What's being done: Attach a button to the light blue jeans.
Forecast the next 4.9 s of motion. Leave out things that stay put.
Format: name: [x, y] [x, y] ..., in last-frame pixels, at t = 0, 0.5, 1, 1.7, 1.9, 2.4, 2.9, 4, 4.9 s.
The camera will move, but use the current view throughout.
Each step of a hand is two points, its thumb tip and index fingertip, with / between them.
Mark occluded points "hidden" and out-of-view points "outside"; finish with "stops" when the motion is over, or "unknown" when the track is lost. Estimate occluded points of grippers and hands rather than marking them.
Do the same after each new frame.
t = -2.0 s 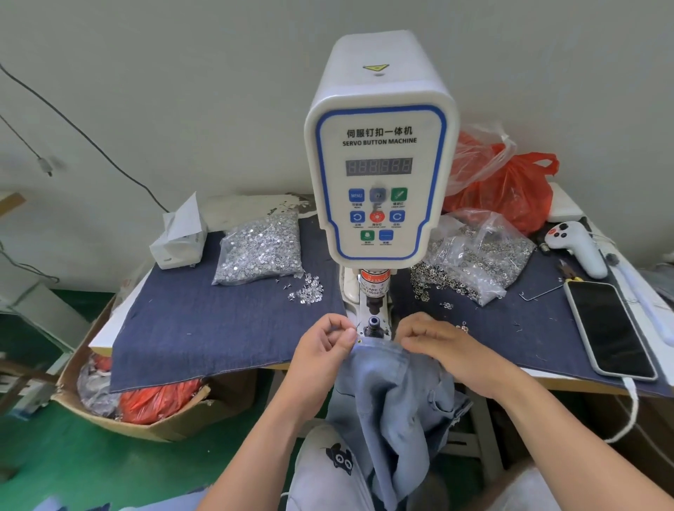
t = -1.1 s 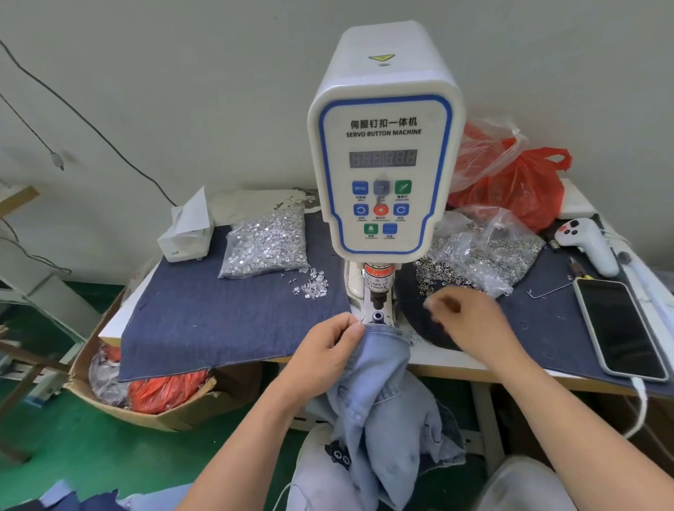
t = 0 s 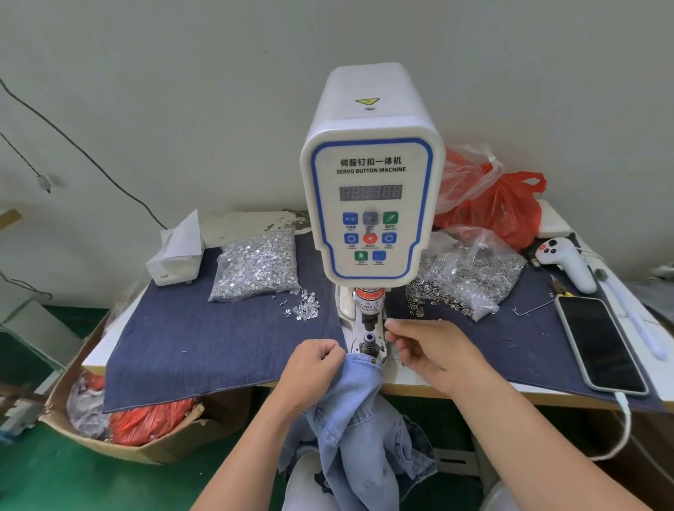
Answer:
light blue jeans: [356, 432] [355, 434] [359, 437] [356, 442] [359, 451] [380, 456] [394, 445] [399, 453] [400, 453]
small silver button: [385, 330] [371, 333] [369, 333] hidden hidden hidden hidden hidden hidden
small silver rivet: hidden hidden hidden hidden hidden hidden hidden [292, 314] [371, 339]
left hand: [335, 353]/[326, 366] [335, 353]/[325, 367] [335, 354]/[325, 367] [342, 355]/[334, 375] [350, 359]/[357, 380] [352, 373]/[352, 380] [301, 319]/[297, 318] [278, 313]/[291, 312] [366, 335]/[367, 330]
right hand: [384, 328]/[386, 332] [372, 333]/[374, 338] [373, 333]/[368, 339] [383, 334]/[370, 336] [380, 365]/[374, 364] [385, 363]/[408, 390] [390, 366]/[404, 378] [390, 367]/[397, 378] [389, 368]/[396, 380]

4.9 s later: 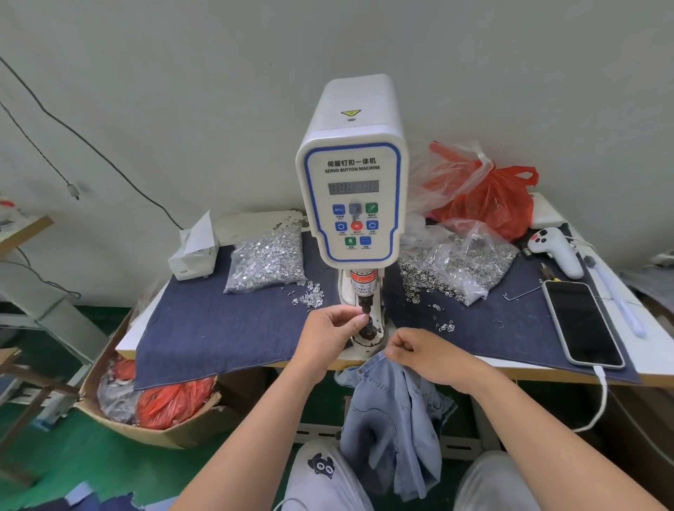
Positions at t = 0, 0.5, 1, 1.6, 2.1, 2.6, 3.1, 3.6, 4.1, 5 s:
light blue jeans: [394, 419] [395, 420] [395, 427] [384, 406] [383, 398] [382, 395] [381, 393] [381, 392] [382, 390] [385, 419]
left hand: [364, 318]/[365, 313] [365, 318]/[365, 314] [380, 376]/[377, 366] [355, 324]/[358, 343] [344, 318]/[355, 332] [345, 331]/[348, 339] [344, 330]/[346, 340] [343, 328]/[348, 336] [344, 328]/[345, 337] [361, 359]/[358, 345]
right hand: [385, 347]/[391, 357] [385, 348]/[392, 358] [389, 358]/[395, 359] [396, 326]/[399, 335] [393, 317]/[401, 329] [393, 314]/[391, 328] [392, 315]/[395, 328] [392, 314]/[395, 328] [392, 314]/[392, 329] [359, 350]/[387, 366]

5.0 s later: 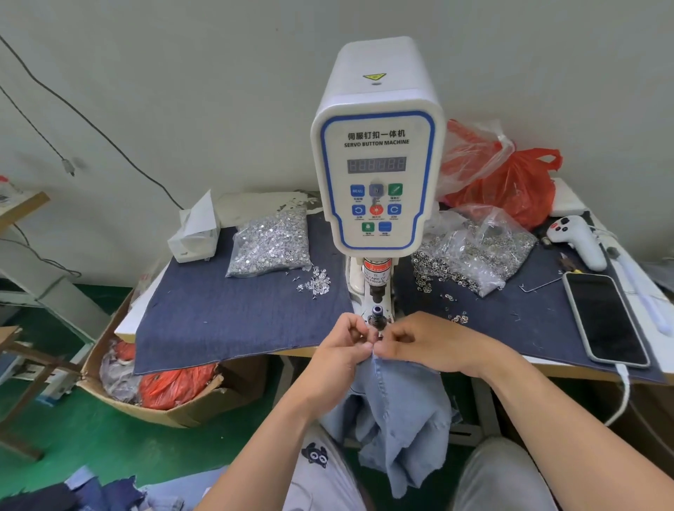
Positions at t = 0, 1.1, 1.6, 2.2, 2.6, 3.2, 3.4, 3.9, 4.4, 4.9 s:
light blue jeans: [396, 416] [414, 437] [429, 416] [456, 431] [424, 423] [381, 432] [380, 437] [382, 441] [392, 432] [361, 410]
left hand: [371, 352]/[368, 337] [376, 391]/[366, 393] [390, 390]/[372, 362] [442, 415]/[443, 408] [363, 368]/[365, 351] [366, 383]/[352, 375] [375, 389]/[364, 383] [368, 372]/[354, 384] [375, 363]/[361, 387] [346, 324]/[340, 340]
right hand: [370, 344]/[399, 360] [411, 364]/[434, 379] [433, 310]/[417, 321] [451, 309]/[421, 317] [456, 338]/[461, 314] [394, 363]/[409, 360] [393, 395]/[400, 378] [378, 363]/[382, 367] [377, 362]/[384, 371] [450, 291]/[449, 292]

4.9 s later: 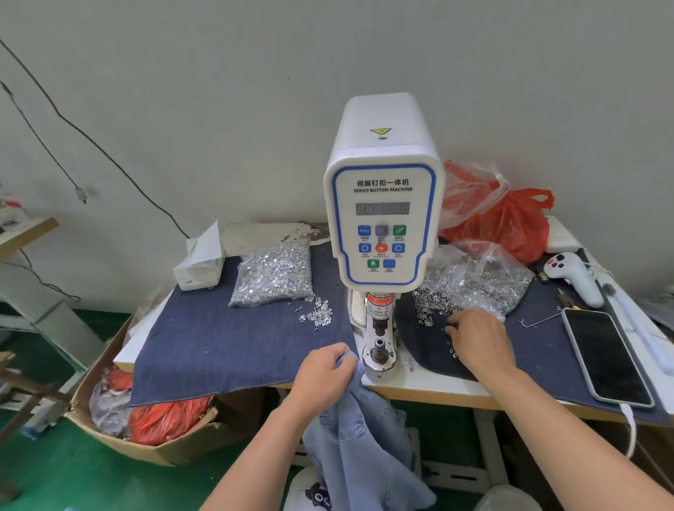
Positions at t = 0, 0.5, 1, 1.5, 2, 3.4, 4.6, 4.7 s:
light blue jeans: [363, 448] [360, 449] [357, 454] [358, 456] [358, 457] [389, 451] [404, 462] [405, 463]
small silver button: hidden [435, 322] [402, 340] [385, 333] [381, 335] hidden hidden hidden
left hand: [348, 357]/[342, 373] [346, 359]/[342, 373] [347, 360]/[342, 374] [348, 361]/[342, 374] [347, 361]/[342, 375] [368, 380]/[367, 385] [335, 319]/[333, 313] [347, 322]/[346, 318]
right hand: [451, 325]/[450, 325] [437, 317]/[436, 331] [402, 342]/[400, 343] [379, 336]/[378, 339] [378, 334]/[372, 337] [404, 381]/[411, 391] stops

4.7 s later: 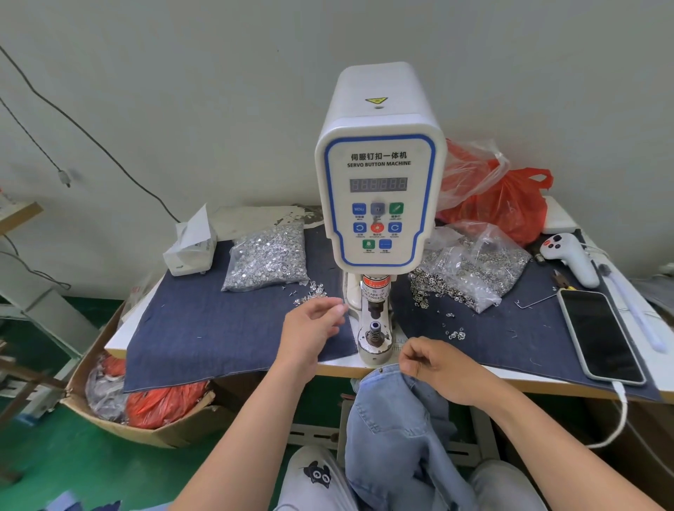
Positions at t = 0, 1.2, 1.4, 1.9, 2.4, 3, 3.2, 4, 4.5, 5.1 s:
light blue jeans: [400, 443] [403, 443] [403, 447] [399, 446] [379, 451] [384, 420] [385, 418] [385, 417] [381, 407] [380, 407]
small silver rivet: [345, 306] [374, 323] [375, 327] [375, 327] [375, 327] hidden hidden hidden hidden hidden
left hand: [342, 306]/[342, 301] [372, 324]/[373, 315] [357, 327]/[361, 333] [368, 365]/[364, 372] [371, 363]/[356, 383] [352, 322]/[364, 341] [351, 321]/[362, 341] [351, 325]/[358, 343] [351, 324]/[362, 339] [352, 326]/[356, 344]
right hand: [402, 365]/[407, 371] [400, 365]/[405, 371] [400, 368]/[400, 371] [407, 351]/[407, 364] [398, 360]/[387, 367] [390, 324]/[400, 341] [390, 318]/[393, 339] [393, 315]/[389, 340] stops

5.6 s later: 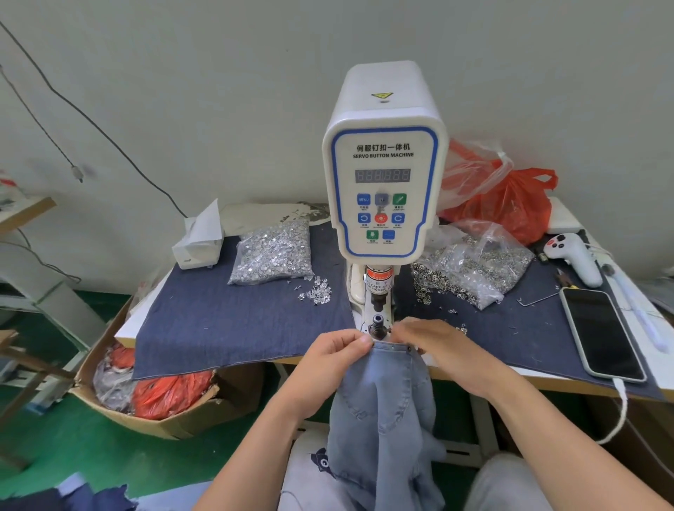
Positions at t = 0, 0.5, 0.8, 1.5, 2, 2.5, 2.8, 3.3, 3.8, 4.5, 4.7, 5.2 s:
light blue jeans: [384, 424] [396, 425] [388, 428] [376, 433] [379, 431] [378, 430] [377, 432] [377, 432] [376, 435] [374, 432] [375, 430] [405, 429]
small silver button: hidden hidden hidden hidden hidden [444, 311] [438, 304] [397, 306] [384, 309] hidden hidden hidden
left hand: [371, 333]/[380, 356] [375, 357]/[371, 374] [374, 346]/[373, 369] [348, 373]/[358, 359] [364, 359]/[370, 356] [359, 357]/[365, 355] [360, 359]/[365, 356] [361, 363]/[366, 361] [362, 366]/[365, 364] [363, 363]/[368, 360] [365, 355]/[370, 352] [305, 306]/[307, 299]
right hand: [386, 328]/[390, 352] [411, 335]/[425, 348] [398, 346]/[416, 369] [457, 317]/[456, 321] [448, 306]/[459, 321] [444, 309]/[448, 316] [440, 305]/[440, 310] [395, 308]/[394, 316] [377, 310]/[376, 315] [406, 303]/[398, 314] [394, 364]/[389, 361] [408, 361]/[413, 360]

